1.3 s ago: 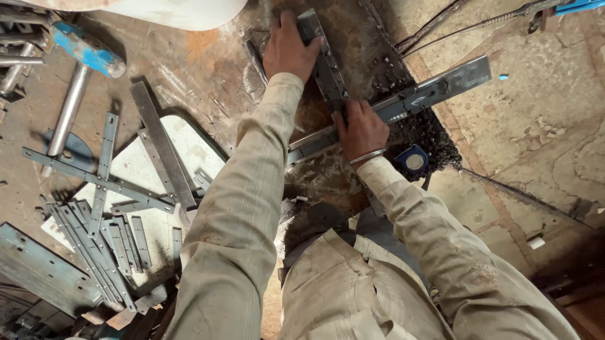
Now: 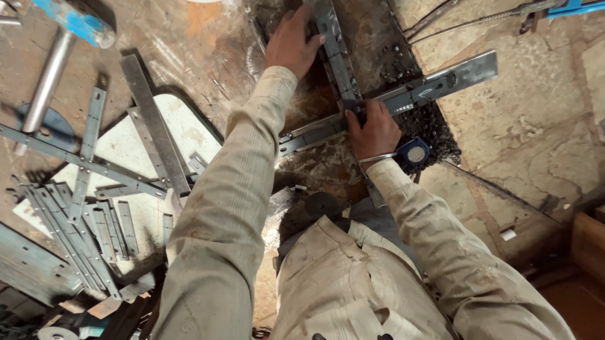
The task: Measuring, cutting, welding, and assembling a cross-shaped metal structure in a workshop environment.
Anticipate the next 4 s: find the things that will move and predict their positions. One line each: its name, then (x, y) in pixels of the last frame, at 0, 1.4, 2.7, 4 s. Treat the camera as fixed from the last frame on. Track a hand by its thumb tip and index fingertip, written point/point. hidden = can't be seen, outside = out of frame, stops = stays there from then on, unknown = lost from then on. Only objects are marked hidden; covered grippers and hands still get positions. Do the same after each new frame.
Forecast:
short dark metal strip with holes: (336, 52) (330, 47) (322, 45) (305, 82)
left hand: (320, 35)/(308, 5) (320, 35)/(314, 14) (319, 30)/(318, 12) (307, 128)/(299, 119)
right hand: (349, 110)/(363, 108) (346, 103)/(367, 104) (343, 102)/(363, 96) (327, 108)/(331, 109)

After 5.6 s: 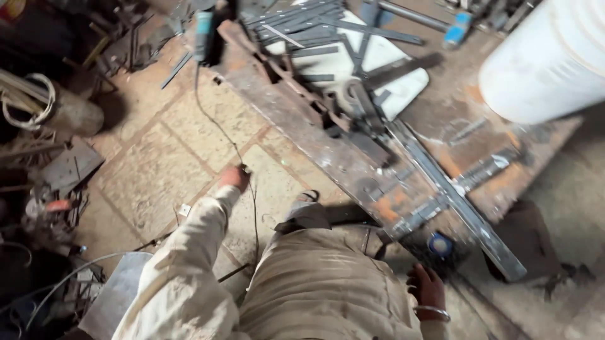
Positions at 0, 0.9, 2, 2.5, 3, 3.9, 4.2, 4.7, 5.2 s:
teal angle grinder: (203, 30) (203, 30) (203, 30) (240, 32) (234, 40) (429, 290) (451, 328) (478, 279) (487, 282)
short dark metal strip with holes: (482, 172) (482, 172) (445, 175) (408, 96) (407, 102) stops
left hand: (252, 171)/(246, 167) (238, 75)/(215, 67) (244, 144)/(227, 133) (241, 72)/(216, 61) (240, 73)/(230, 76) (364, 300)/(399, 269) (390, 327)/(425, 310) (442, 55)/(450, 38) (345, 91)/(341, 81)
right hand: (416, 265)/(411, 266) (343, 335)/(343, 338) (437, 199)/(435, 199) (409, 108)/(411, 105) (473, 123)/(476, 117) (423, 287)/(421, 265) (457, 330)/(438, 308) (477, 298)/(462, 280) unknown

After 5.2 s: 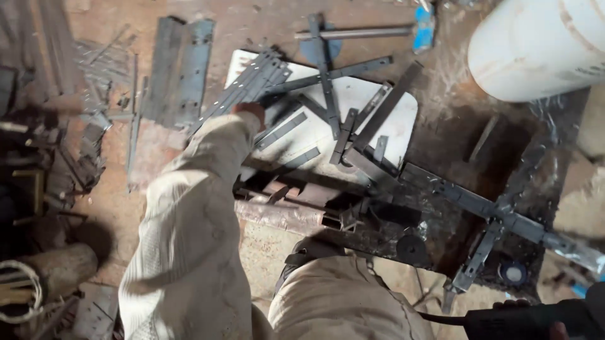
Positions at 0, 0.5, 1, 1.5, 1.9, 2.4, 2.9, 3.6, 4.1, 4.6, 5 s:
teal angle grinder: outside (535, 334) outside outside outside outside outside (520, 331) outside outside outside
short grey metal strip with holes: hidden hidden (307, 124) (504, 207) (495, 172) (514, 176) (500, 171) (399, 154) (324, 142) stops
short grey metal strip with holes: hidden hidden hidden hidden hidden hidden hidden hidden hidden (279, 100) (453, 157)
left hand: (267, 131)/(258, 121) (259, 135)/(255, 129) (312, 129)/(311, 130) (474, 206)/(469, 199) (480, 166)/(476, 162) (492, 176)/(484, 172) (489, 180)/(473, 173) (303, 133)/(304, 132) (249, 108)/(242, 97) (268, 106)/(265, 106) (436, 160)/(434, 159)

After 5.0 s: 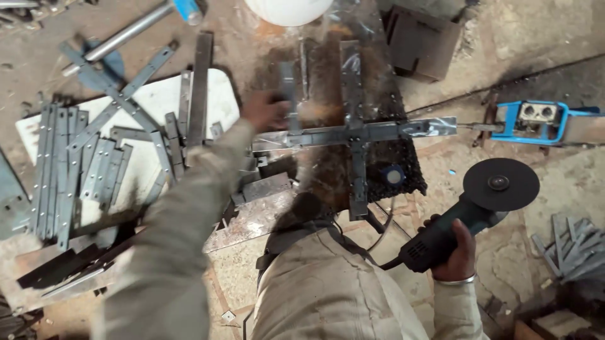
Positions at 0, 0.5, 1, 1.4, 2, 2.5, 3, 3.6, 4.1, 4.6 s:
teal angle grinder: (461, 219) (476, 248) (472, 235) (472, 227) (468, 205) (464, 212) (452, 224) (483, 255) (505, 241) (508, 235)
short grey metal strip with holes: (289, 94) (356, 93) (355, 93) (338, 88) (166, 144) stops
short grey metal strip with holes: hidden hidden hidden hidden hidden (144, 173) (143, 171) (351, 91) (335, 88) (341, 86)
left hand: (286, 104)/(288, 101) (350, 91)/(339, 92) (351, 92)/(341, 95) (336, 90)/(326, 92) (134, 96)/(127, 110) (152, 197)/(133, 196) (147, 185)/(135, 181) (349, 91)/(342, 89) (333, 96)/(320, 97) (348, 95)/(330, 96)
right hand: (459, 224)/(440, 217) (474, 248)/(459, 240) (470, 237)/(456, 229) (471, 230)/(450, 223) (473, 205)/(448, 202) (469, 204)/(445, 203) (458, 223)/(438, 218) (481, 256)/(460, 247) (502, 243)/(485, 235) (503, 237)/(490, 227)

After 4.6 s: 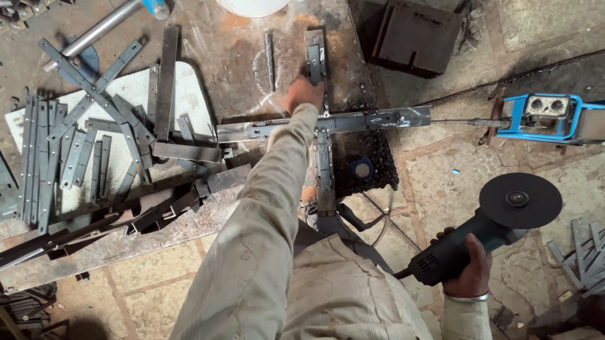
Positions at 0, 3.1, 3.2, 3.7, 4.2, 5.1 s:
teal angle grinder: (477, 236) hidden (419, 244) (414, 263) (487, 265) (489, 242)
short grey metal strip with holes: (315, 74) (216, 161) stops
short grey metal strip with holes: hidden (113, 176) (113, 154) (328, 103) (328, 88) (338, 88)
left hand: (323, 84)/(306, 84) (113, 183)/(112, 173) (119, 164)/(122, 159) (329, 106)/(324, 106) (331, 96)/(321, 92) (347, 97)/(329, 94)

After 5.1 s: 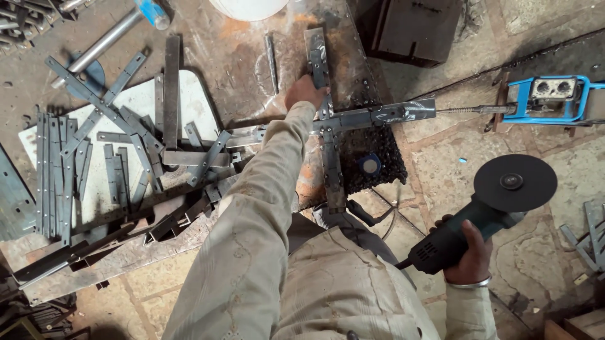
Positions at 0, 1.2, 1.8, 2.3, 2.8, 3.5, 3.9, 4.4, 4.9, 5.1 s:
teal angle grinder: (475, 222) (472, 221) (470, 224) (466, 199) (470, 219) (466, 233) (462, 232) (491, 216) (476, 218) (485, 221)
short grey metal strip with holes: (320, 80) (314, 75) (319, 72) (405, 140) (437, 174) (450, 185) (452, 186) (448, 181) (455, 174) (461, 171)
left hand: (328, 88)/(311, 87) (323, 83)/(309, 86) (327, 88)/(309, 88) (399, 151)/(398, 130) (431, 182)/(423, 168) (441, 193)/(434, 180) (447, 196)/(442, 180) (433, 192)/(438, 173) (443, 184)/(444, 166) (447, 184)/(447, 164)
right hand: (468, 224)/(463, 213) (464, 226)/(462, 213) (463, 228)/(461, 215) (445, 213)/(467, 191) (450, 233)/(472, 211) (445, 244)/(465, 228) (442, 243)/(464, 226) (478, 231)/(516, 228) (474, 236)/(507, 230) (477, 237)/(509, 234)

